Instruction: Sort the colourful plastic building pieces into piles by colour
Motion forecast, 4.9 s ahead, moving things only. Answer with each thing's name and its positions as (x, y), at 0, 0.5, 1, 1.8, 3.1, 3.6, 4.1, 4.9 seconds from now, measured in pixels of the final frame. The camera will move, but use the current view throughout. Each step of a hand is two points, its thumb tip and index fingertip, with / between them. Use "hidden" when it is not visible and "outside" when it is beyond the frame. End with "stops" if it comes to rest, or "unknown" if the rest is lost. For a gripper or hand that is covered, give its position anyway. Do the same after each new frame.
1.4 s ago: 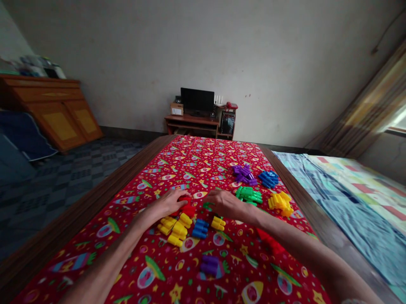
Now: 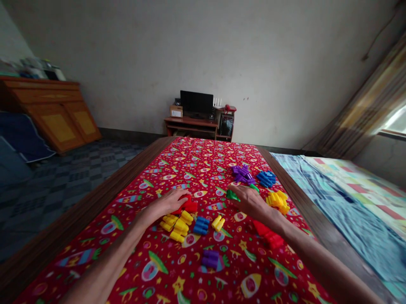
green plastic piece: (233, 195) (254, 190) hidden hidden hidden hidden hidden hidden
red plastic piece: (192, 207) (192, 207) (197, 201) (220, 197) (261, 222) hidden hidden hidden
red plastic piece: (185, 201) (185, 201) (185, 201) (185, 201) (185, 201) (182, 198) (212, 213) (269, 229)
left hand: (186, 198)/(189, 197) (186, 198)/(189, 196) (189, 197)/(192, 192) (202, 194)/(203, 190) (222, 221)/(227, 219) (181, 200)/(185, 194) (210, 219)/(213, 209) (192, 207)/(196, 198)
right hand: (232, 200)/(228, 192) (254, 193)/(254, 193) (203, 208)/(197, 201) (224, 206)/(217, 190) (262, 231)/(258, 217) (287, 224)/(282, 215) (226, 235)/(217, 216) (265, 226)/(258, 217)

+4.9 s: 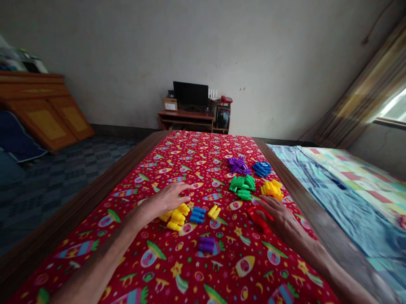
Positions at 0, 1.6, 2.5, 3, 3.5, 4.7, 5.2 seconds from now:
blue plastic piece: (197, 215) (257, 165) hidden hidden hidden hidden hidden
yellow plastic piece: (183, 209) (186, 200) (227, 189) hidden hidden hidden hidden
yellow plastic piece: (176, 221) (176, 221) (176, 221) (176, 221) (180, 222) hidden (240, 188)
yellow plastic piece: (165, 216) (165, 216) (165, 216) (165, 216) (165, 216) (194, 216) (200, 218)
left hand: (187, 198)/(192, 190) (187, 196)/(192, 189) (192, 189)/(193, 187) (172, 230)/(178, 209) (176, 228)/(182, 217) (187, 215)/(189, 215) (200, 220)/(204, 209)
right hand: (258, 213)/(252, 205) (256, 158)/(254, 156) (227, 194)/(227, 192) unknown

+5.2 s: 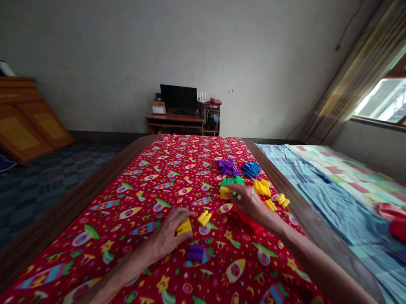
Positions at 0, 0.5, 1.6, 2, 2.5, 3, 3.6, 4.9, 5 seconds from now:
yellow plastic piece: (225, 193) (264, 185) hidden hidden hidden hidden hidden hidden hidden
yellow plastic piece: (184, 227) (185, 222) (186, 222) (186, 222) (185, 222) (186, 222) (188, 216) hidden hidden
yellow plastic piece: (282, 200) hidden (280, 202) (278, 192) (281, 197) (271, 182) hidden hidden hidden
left hand: (189, 228)/(194, 215) (185, 227)/(193, 215) (185, 226)/(193, 216) (185, 227)/(193, 216) (185, 226)/(194, 216) (186, 227)/(194, 216) (193, 222)/(192, 203) (202, 224)/(206, 211) (202, 225)/(206, 210)
right hand: (229, 196)/(225, 192) (268, 183)/(267, 185) (278, 205)/(272, 197) (275, 194)/(273, 189) (282, 201)/(278, 197) (273, 182)/(266, 179) (262, 177)/(256, 174) (277, 184)/(275, 187) (276, 184)/(274, 188)

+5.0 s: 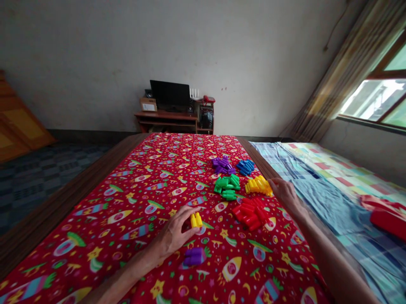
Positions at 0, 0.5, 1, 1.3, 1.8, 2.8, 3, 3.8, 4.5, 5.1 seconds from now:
yellow plastic piece: (196, 220) (201, 222) (242, 193) (261, 179) hidden hidden hidden hidden hidden hidden
purple plastic piece: (194, 257) (194, 257) (193, 256) (194, 248) (196, 221) (230, 167) (228, 169) (225, 159) hidden hidden
left hand: (197, 225)/(200, 210) (201, 222)/(198, 201) (192, 275)/(202, 247) (190, 256)/(202, 240) (196, 225)/(195, 207) (190, 225)/(198, 226) (190, 225)/(197, 227) (190, 226)/(198, 229) (185, 223)/(194, 225) (166, 217)/(175, 214)
right hand: (270, 181)/(267, 184) (222, 217)/(215, 209) unknown

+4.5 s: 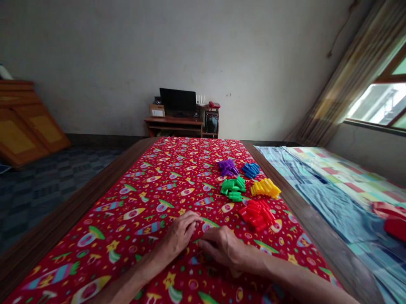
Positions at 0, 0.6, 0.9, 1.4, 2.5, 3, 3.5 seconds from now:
left hand: (194, 221)/(202, 224) (176, 215)/(184, 213) stops
right hand: (202, 247)/(207, 256) (207, 230)/(207, 233) (207, 231)/(206, 234) (208, 227)/(208, 231) (209, 231)/(205, 231) (210, 232)/(204, 232) (283, 167)/(273, 162)

